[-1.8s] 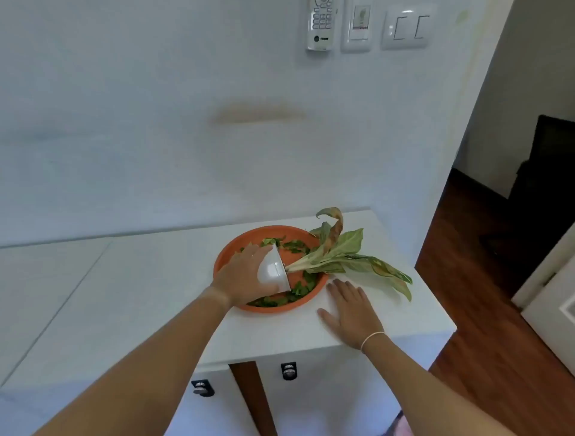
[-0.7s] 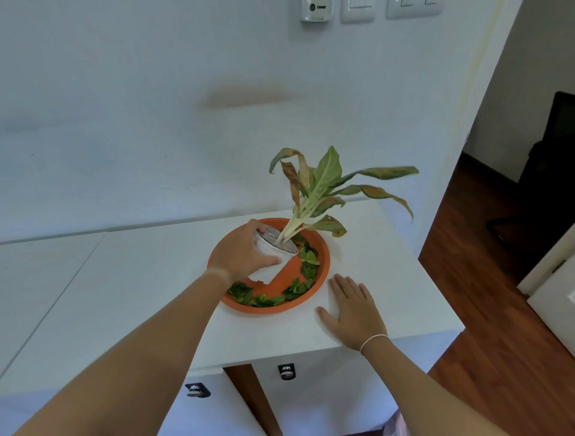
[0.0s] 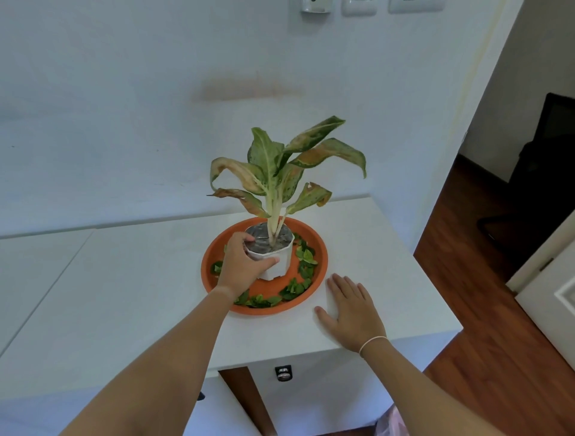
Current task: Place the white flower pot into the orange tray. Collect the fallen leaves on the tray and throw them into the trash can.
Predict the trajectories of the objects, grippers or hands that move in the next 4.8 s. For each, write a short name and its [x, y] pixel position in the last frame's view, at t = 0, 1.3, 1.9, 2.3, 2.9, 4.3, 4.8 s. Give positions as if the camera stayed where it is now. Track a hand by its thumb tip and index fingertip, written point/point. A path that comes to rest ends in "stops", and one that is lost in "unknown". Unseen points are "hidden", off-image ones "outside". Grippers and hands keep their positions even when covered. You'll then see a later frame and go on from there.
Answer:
bunch of green fallen leaves: [250, 300] [250, 300] [250, 300] [250, 300] [227, 297] [258, 302] [246, 293]
bunch of green fallen leaves: [301, 278] [301, 278] [301, 278] [301, 278] [298, 275] [285, 290] [294, 279]
left hand: [277, 259]/[256, 238] [267, 266]/[249, 241] [257, 290]/[236, 258] [254, 295]/[232, 267] [258, 300]/[237, 262] [252, 294]/[261, 301] [237, 286]/[252, 281]
right hand: [319, 304]/[329, 274] [320, 305]/[328, 275] [319, 304]/[329, 274] [319, 304]/[329, 274] [282, 291]/[302, 249] [291, 277]/[288, 291] [304, 273]/[292, 270]

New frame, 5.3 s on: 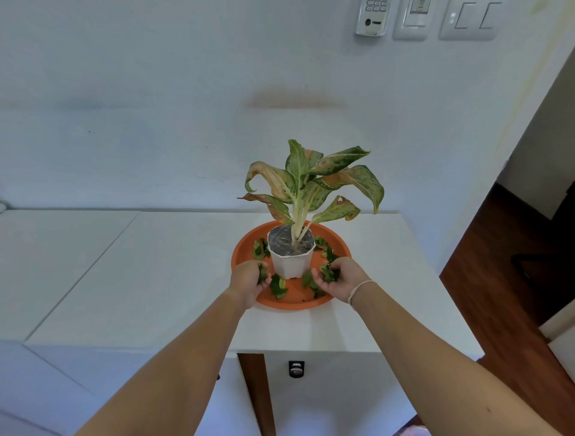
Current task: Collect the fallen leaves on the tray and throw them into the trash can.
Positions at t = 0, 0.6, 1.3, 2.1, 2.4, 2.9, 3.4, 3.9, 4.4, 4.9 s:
bunch of green fallen leaves: [262, 273] hidden hidden [282, 280] [274, 278] [260, 276] [280, 281] stops
bunch of green fallen leaves: [329, 273] [331, 276] [319, 277] [307, 279] [321, 263] [335, 277] hidden hidden hidden [329, 275]
left hand: [258, 273]/[266, 268] [261, 256]/[260, 271] [293, 294]/[276, 285] [281, 279]/[278, 282] [268, 261]/[271, 280] [251, 270]/[267, 269] [280, 276]/[269, 287] [289, 275]/[277, 283] [277, 273]/[276, 281] [277, 282]/[276, 277]
right hand: [327, 271]/[324, 263] [326, 254]/[331, 268] [315, 277]/[336, 280] [313, 271]/[312, 280] [319, 268]/[321, 275] [326, 265]/[323, 273] [310, 286]/[330, 288] [324, 276]/[324, 282] [321, 275]/[325, 282] [321, 265]/[323, 268]

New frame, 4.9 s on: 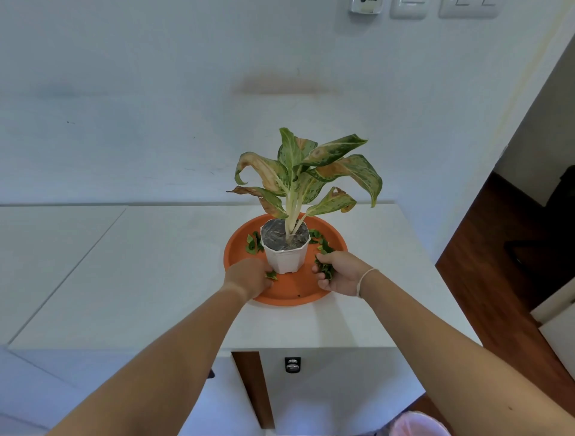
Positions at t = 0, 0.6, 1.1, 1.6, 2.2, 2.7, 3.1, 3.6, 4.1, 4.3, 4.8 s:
bunch of green fallen leaves: [270, 275] [267, 266] hidden hidden hidden hidden hidden hidden [396, 343] [462, 383] outside
bunch of green fallen leaves: [325, 269] [328, 274] [322, 273] hidden hidden hidden hidden hidden [488, 394] outside outside
left hand: [271, 277]/[271, 271] [269, 260]/[270, 267] [239, 253]/[239, 265] [247, 263]/[257, 280] [275, 286]/[267, 294] [273, 273]/[274, 266] [274, 274]/[274, 283] [299, 272]/[293, 287] [401, 328]/[400, 333] [464, 366]/[468, 374] outside
right hand: [316, 259]/[318, 262] [318, 262]/[319, 267] [308, 262]/[314, 268] [297, 279]/[310, 288] [308, 284]/[306, 285] [302, 277]/[301, 281] [302, 278]/[301, 283] [355, 280]/[364, 288] [463, 359]/[477, 373] [526, 406]/[544, 423] outside

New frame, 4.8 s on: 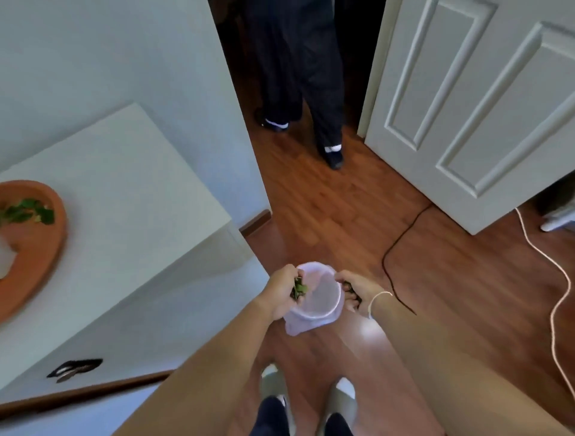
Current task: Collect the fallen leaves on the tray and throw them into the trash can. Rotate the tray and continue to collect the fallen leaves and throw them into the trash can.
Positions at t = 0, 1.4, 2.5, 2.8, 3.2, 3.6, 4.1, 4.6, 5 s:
white flower pot with plant: [4, 259] [4, 259] [4, 259] [4, 259] [4, 259] [4, 259] outside outside outside
round orange tray: [22, 247] [22, 247] [22, 247] [22, 247] [22, 247] [1, 257] [9, 269] [5, 269] outside
bunch of green fallen leaves: [297, 289] [316, 286] hidden hidden hidden hidden hidden hidden hidden
bunch of green fallen leaves: [350, 291] [319, 287] hidden hidden hidden hidden hidden hidden hidden
left hand: [295, 277]/[302, 278] [308, 282]/[314, 279] [95, 293]/[107, 268] outside outside outside outside outside outside
right hand: [334, 280]/[346, 283] [327, 295]/[322, 289] [169, 210]/[169, 196] [52, 285]/[60, 263] [32, 292]/[47, 265] [38, 243]/[59, 216] [61, 223]/[73, 220] [55, 257]/[51, 257] [19, 277]/[20, 273]

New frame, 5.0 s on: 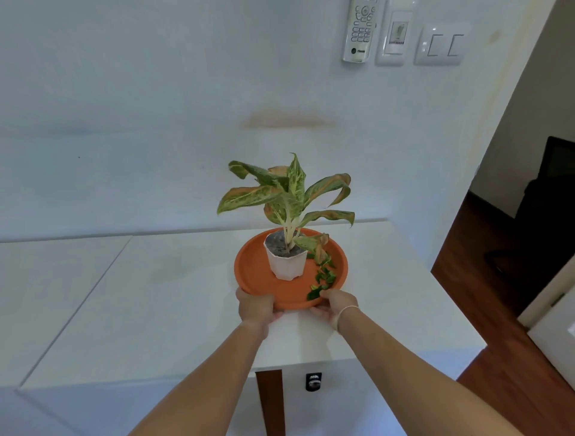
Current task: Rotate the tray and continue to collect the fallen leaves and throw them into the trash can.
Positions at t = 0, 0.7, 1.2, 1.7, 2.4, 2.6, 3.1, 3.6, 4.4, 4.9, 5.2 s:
bunch of green fallen leaves: [321, 285] [321, 285] [321, 285] [321, 285] [321, 285] [272, 299] [278, 301] [281, 302] [272, 287] [267, 282] [275, 286]
bunch of green fallen leaves: [266, 266] [266, 266] [266, 266] [266, 266] [266, 266] [308, 294] [300, 298] [297, 302] [320, 285] [333, 292] [323, 277]
left hand: [273, 300]/[251, 284] [241, 293]/[236, 282] [273, 302]/[268, 291] [252, 303]/[255, 286] [259, 290]/[246, 269] [279, 307]/[255, 274] [286, 307]/[267, 302] [277, 305]/[286, 305] [267, 285]/[274, 281] [263, 281]/[264, 288] [280, 280]/[281, 301]
right hand: [320, 297]/[320, 295] [342, 289]/[341, 291] [321, 302]/[318, 298] [347, 296]/[342, 295] [309, 289]/[328, 266] [295, 304]/[319, 270] [292, 308]/[308, 292] [301, 298]/[291, 295] [318, 286]/[316, 282] [326, 271]/[329, 283] [318, 275]/[317, 290]

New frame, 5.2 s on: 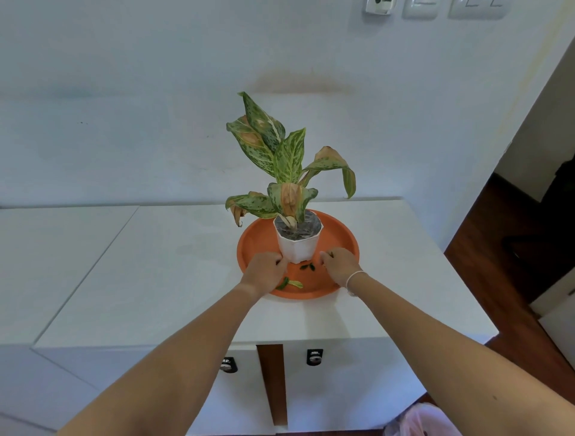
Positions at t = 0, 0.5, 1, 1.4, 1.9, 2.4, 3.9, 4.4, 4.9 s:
bunch of green fallen leaves: [279, 262] hidden hidden hidden [353, 272] outside [346, 274] hidden hidden
bunch of green fallen leaves: [330, 255] hidden hidden hidden [423, 292] outside [468, 268] [432, 256] [404, 264]
left hand: [285, 256]/[285, 277] [303, 280]/[282, 284] [287, 272]/[282, 282] [292, 269]/[287, 281] [347, 265]/[340, 265] [535, 324]/[544, 334] [284, 266]/[291, 267] [287, 275]/[293, 271] [280, 277]/[281, 281]
right hand: [324, 253]/[323, 268] [308, 262]/[316, 265] [314, 254]/[313, 262] [315, 258]/[320, 266] [407, 278]/[415, 284] outside [350, 248]/[355, 253] [343, 244]/[352, 256] [341, 251]/[348, 263]

